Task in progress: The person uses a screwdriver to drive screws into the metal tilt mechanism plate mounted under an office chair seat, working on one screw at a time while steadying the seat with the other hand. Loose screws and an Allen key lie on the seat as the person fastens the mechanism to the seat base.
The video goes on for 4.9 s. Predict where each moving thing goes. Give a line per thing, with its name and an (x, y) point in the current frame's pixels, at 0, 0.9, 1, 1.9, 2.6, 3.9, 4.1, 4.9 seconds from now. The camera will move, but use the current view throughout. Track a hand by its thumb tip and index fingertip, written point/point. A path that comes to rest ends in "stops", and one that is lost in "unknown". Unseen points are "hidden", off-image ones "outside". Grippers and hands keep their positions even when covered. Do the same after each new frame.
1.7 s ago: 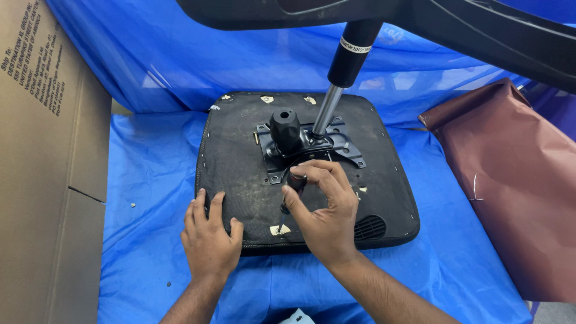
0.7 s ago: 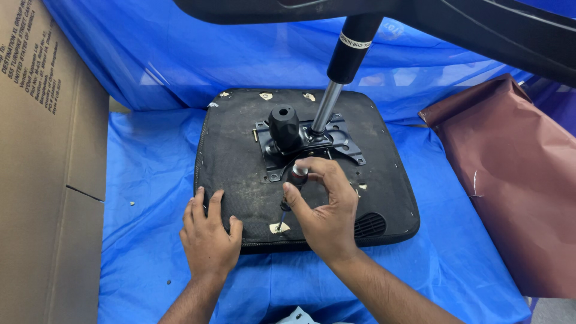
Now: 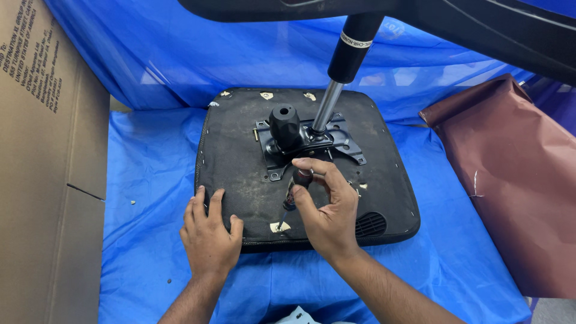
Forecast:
right hand: (294, 186)/(297, 164) (297, 184)/(311, 151) (293, 184)/(294, 162) (298, 182)/(306, 150) (300, 184)/(300, 160) (284, 194)/(292, 171) (293, 192)/(295, 166) (287, 188)/(299, 172)

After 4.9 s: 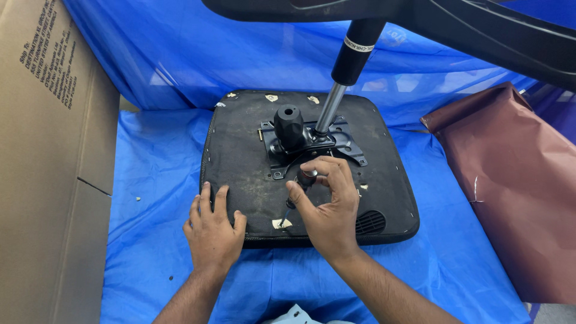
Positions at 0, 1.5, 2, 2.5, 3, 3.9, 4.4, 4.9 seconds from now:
right hand: (291, 182)/(303, 166) (288, 183)/(300, 163) (284, 185)/(295, 163) (292, 185)/(297, 163) (291, 185)/(298, 163) (293, 180)/(303, 159) (290, 180)/(307, 152) (288, 178)/(300, 156)

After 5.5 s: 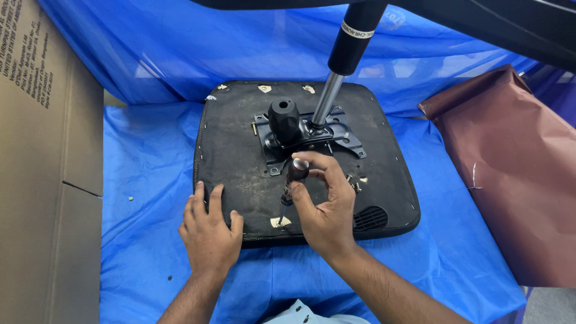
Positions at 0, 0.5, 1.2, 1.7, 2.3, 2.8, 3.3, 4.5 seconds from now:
right hand: (293, 181)/(296, 157) (296, 180)/(297, 161) (284, 181)/(292, 162) (283, 182)/(292, 162) (288, 179)/(296, 157) (283, 180)/(295, 160) (281, 181)/(296, 163) (295, 180)/(304, 150)

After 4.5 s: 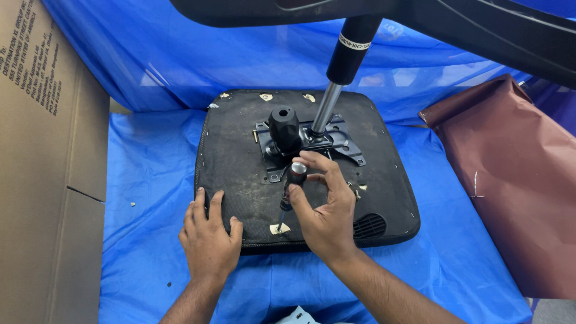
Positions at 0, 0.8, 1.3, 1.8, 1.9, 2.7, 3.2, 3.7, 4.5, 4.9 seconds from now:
right hand: (292, 186)/(301, 157) (285, 188)/(296, 171) (285, 188)/(300, 169) (291, 187)/(306, 164) (289, 190)/(296, 173) (288, 187)/(295, 166) (290, 185)/(301, 166) (289, 186)/(301, 172) (291, 191)/(299, 175) (297, 188)/(299, 167)

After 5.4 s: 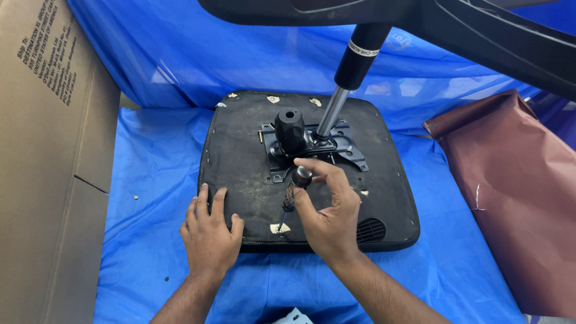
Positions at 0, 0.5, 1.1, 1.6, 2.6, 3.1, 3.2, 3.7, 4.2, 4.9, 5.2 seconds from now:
dark-handled screwdriver: (292, 194) (293, 191) (292, 195) (289, 195) (316, 177) stops
left hand: (234, 217)/(219, 189) (279, 223)/(280, 206) (288, 234)/(280, 229) (277, 234)/(276, 228) (277, 231)/(273, 227) (279, 231)/(278, 229) (282, 233)/(278, 228) (285, 228)/(284, 226) (284, 227)/(279, 222) (286, 235)/(282, 222) (291, 233)/(283, 224)
right hand: (295, 188)/(299, 165) (300, 185)/(302, 159) (296, 189)/(294, 163) (285, 192)/(292, 169) (321, 167)/(329, 147) (320, 168)/(328, 148) stops

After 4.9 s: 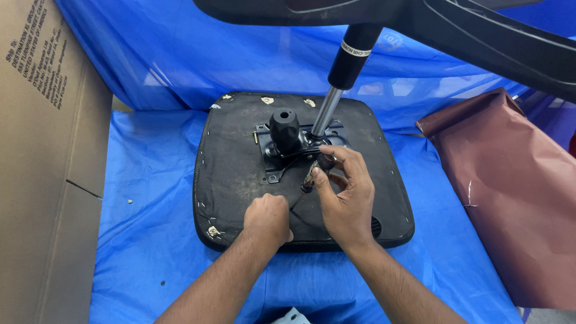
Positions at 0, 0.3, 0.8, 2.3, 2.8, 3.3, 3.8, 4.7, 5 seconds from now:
dark-handled screwdriver: (311, 179) (312, 179) (310, 179) (292, 180) (280, 191) (287, 183) (296, 192) (298, 192) (297, 179)
left hand: (282, 236)/(277, 223) (287, 234)/(279, 225) (282, 232)/(278, 233) (314, 179)/(303, 148) (277, 201)/(280, 179) (288, 189)/(286, 174) (300, 198)/(299, 184) (303, 200)/(301, 186) (302, 185)/(298, 172)
right hand: (313, 170)/(319, 149) (314, 169)/(319, 149) (313, 170)/(319, 149) (288, 189)/(307, 170) (369, 173)/(366, 164) (349, 215)/(348, 201) (341, 229)/(339, 223) (353, 216)/(340, 209) (347, 228)/(334, 210)

